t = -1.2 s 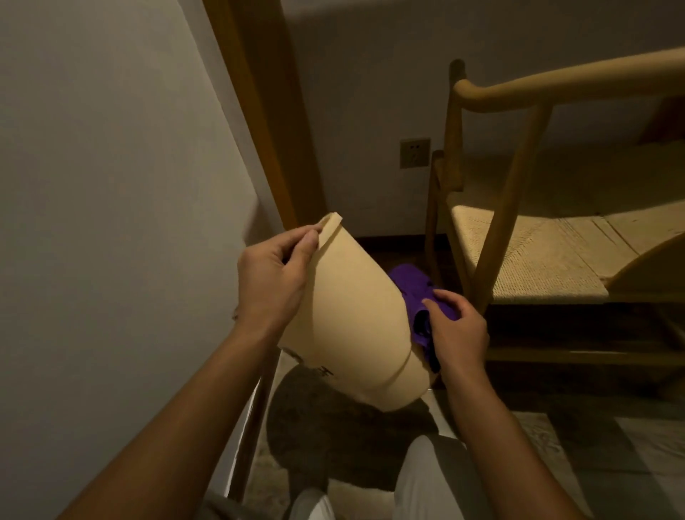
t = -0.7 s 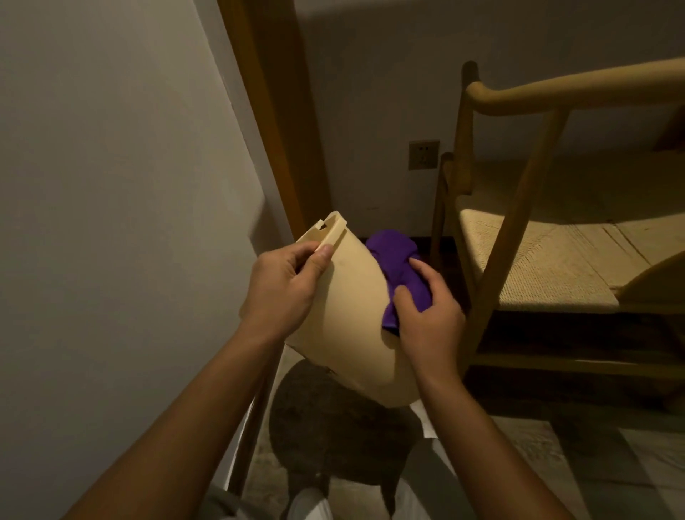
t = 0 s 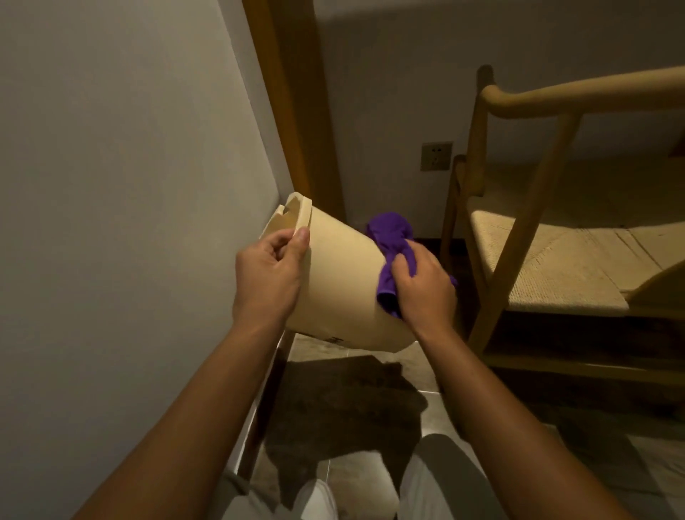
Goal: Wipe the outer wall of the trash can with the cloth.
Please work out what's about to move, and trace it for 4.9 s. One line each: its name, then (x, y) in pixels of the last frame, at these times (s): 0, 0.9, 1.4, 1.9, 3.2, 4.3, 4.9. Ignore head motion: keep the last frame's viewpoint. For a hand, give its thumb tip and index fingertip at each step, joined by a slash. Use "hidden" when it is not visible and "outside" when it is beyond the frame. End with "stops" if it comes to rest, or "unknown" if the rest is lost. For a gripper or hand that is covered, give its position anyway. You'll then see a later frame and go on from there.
beige plastic trash can: (342, 281) (394, 285) (353, 265) (351, 275) (368, 286) (343, 270) (334, 275)
purple cloth: (394, 257) (340, 244) (389, 225) (418, 268) (466, 300) (394, 210) (398, 230)
left hand: (300, 230)/(303, 229) (289, 230)/(302, 236) (298, 221)/(303, 220) (311, 226)/(318, 233) (385, 215)/(368, 223) (354, 226)/(339, 243) (317, 226)/(317, 240)
right hand: (402, 251)/(405, 240) (317, 288)/(321, 261) (399, 214)/(396, 212) (390, 285)/(408, 257) (464, 274)/(469, 284) (398, 221)/(404, 198) (390, 234)/(396, 216)

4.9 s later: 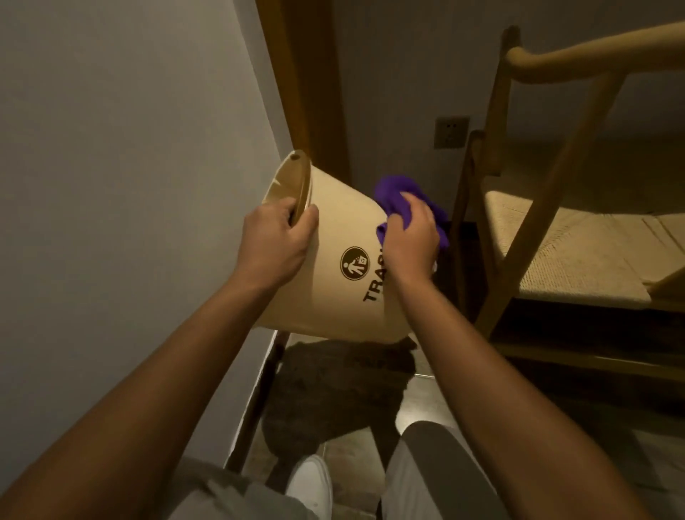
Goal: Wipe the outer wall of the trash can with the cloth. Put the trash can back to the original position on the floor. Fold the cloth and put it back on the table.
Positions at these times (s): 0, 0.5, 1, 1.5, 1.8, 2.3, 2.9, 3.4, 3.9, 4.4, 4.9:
beige plastic trash can: (334, 255) (327, 253) (312, 254) (325, 283) (325, 295) (319, 297) stops
purple cloth: (405, 209) (416, 219) (429, 242) (407, 292) (403, 293) (397, 296) (399, 243) (418, 12) outside outside outside
left hand: (315, 201)/(316, 217) (323, 210)/(319, 219) (330, 231)/(324, 231) (340, 284)/(338, 282) (335, 302)/(334, 302) (329, 318)/(330, 311) (405, 223)/(399, 231) outside outside outside outside
right hand: (396, 214)/(403, 194) (417, 233)/(424, 216) (439, 243)/(447, 222) (412, 290)/(422, 273) (408, 291)/(417, 274) (400, 295)/(409, 278) (388, 254)/(404, 228) outside/(454, 20) outside outside outside

